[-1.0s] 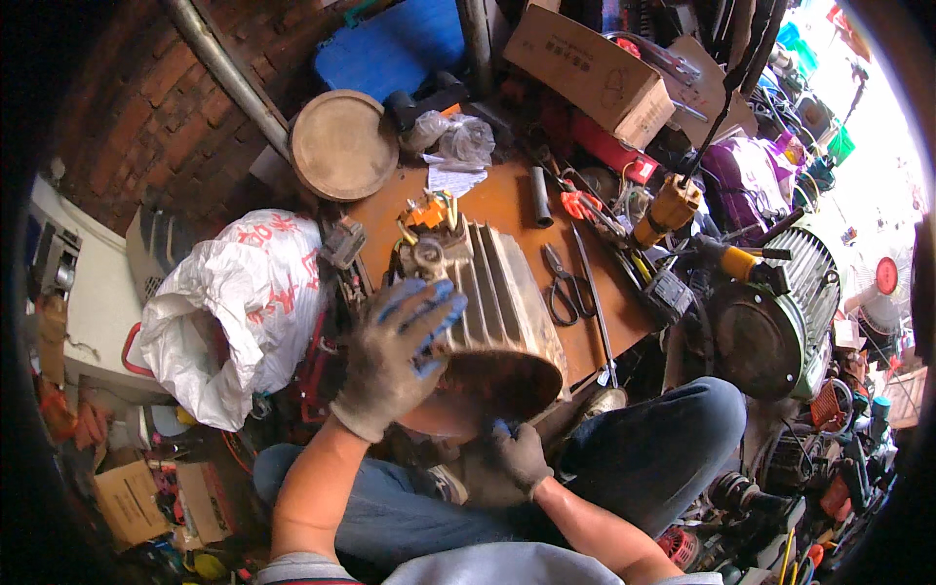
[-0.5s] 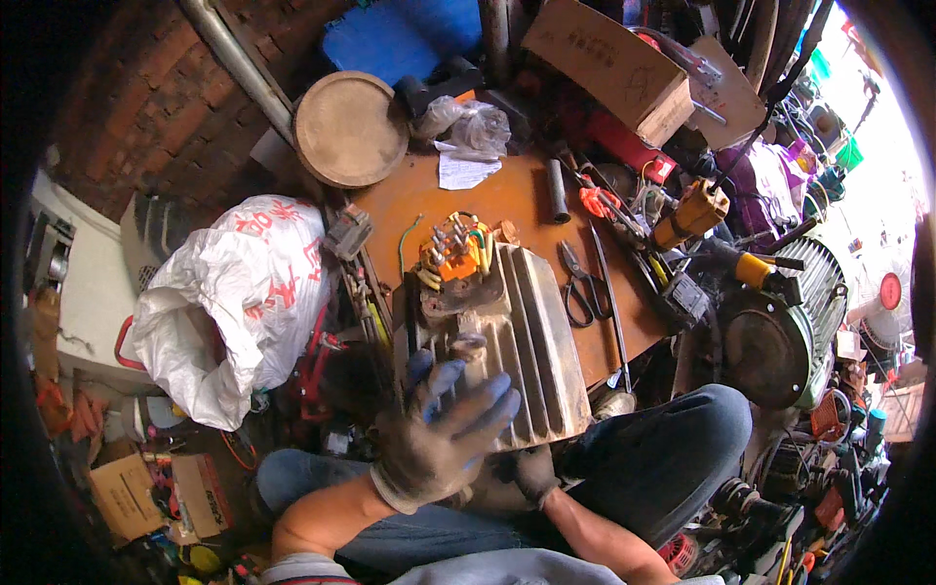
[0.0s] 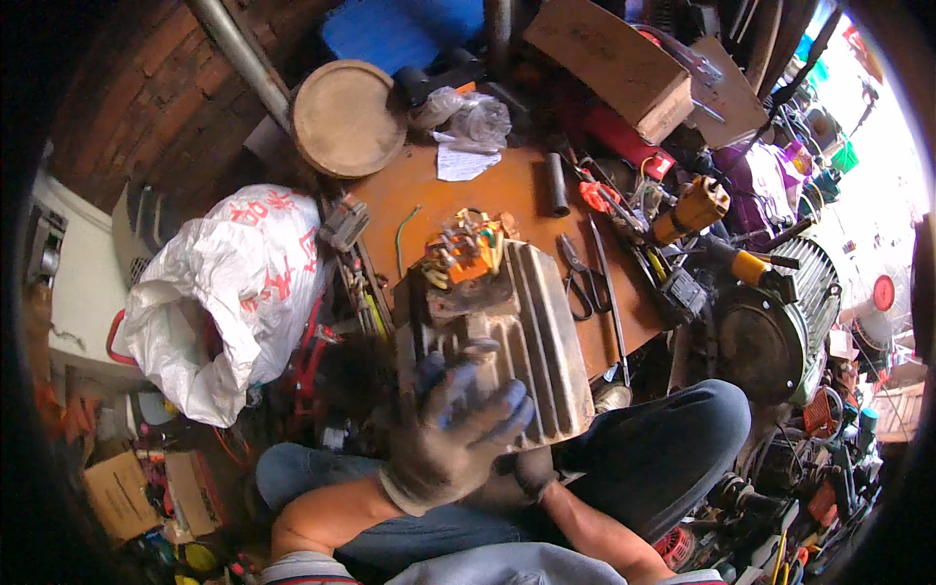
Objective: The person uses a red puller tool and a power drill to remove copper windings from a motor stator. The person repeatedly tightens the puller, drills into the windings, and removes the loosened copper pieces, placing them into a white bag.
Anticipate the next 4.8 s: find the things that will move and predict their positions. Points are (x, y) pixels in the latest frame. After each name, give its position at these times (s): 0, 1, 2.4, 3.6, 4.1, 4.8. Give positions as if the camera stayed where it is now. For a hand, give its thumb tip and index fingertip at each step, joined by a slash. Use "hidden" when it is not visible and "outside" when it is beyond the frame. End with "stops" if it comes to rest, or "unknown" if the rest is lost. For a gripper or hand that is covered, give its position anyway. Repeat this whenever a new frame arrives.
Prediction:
finned metal motor stator housing: (494, 344) (494, 250) (487, 230) stops
yellow hoist pendant controller: (692, 209) (692, 209) (701, 225) stops
left hand: (499, 437)/(519, 409) (491, 318)/(528, 292) (330, 205)/(318, 150) unknown
right hand: (510, 425)/(509, 408) (503, 362)/(503, 374) (695, 221)/(723, 189) (697, 216)/(716, 186) (696, 214)/(720, 187) (703, 216)/(724, 186)

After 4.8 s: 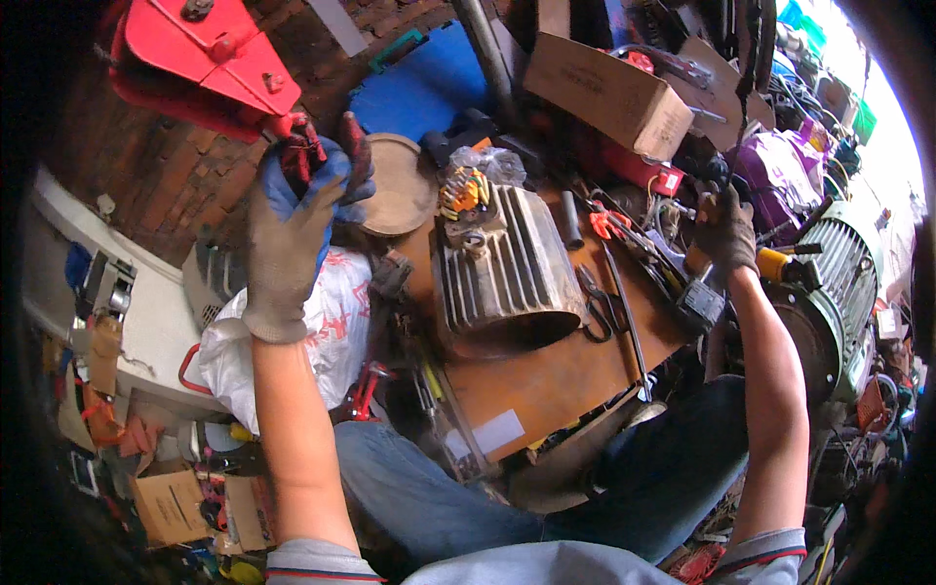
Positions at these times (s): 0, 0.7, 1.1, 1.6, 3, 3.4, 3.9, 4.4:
red pulley block with hook: (216, 73) (253, 117) (275, 140) (328, 121) (399, 176) (385, 176) stops
yellow hoist pendant controller: (708, 230) (709, 230) (708, 230) (706, 230) (704, 228) (692, 227) stops
left hand: (340, 163)/(331, 147) (376, 220)/(381, 196) (408, 235)/(401, 213) (421, 259)/(419, 251) (455, 282)/(436, 253) (456, 257)/(451, 250) (473, 247)/(460, 249) (465, 271)/(462, 248)
right hand: (703, 220)/(718, 185) (705, 213)/(717, 183) (706, 213)/(717, 181) (702, 211)/(718, 179) (699, 212)/(713, 175) (688, 209)/(697, 177) stops

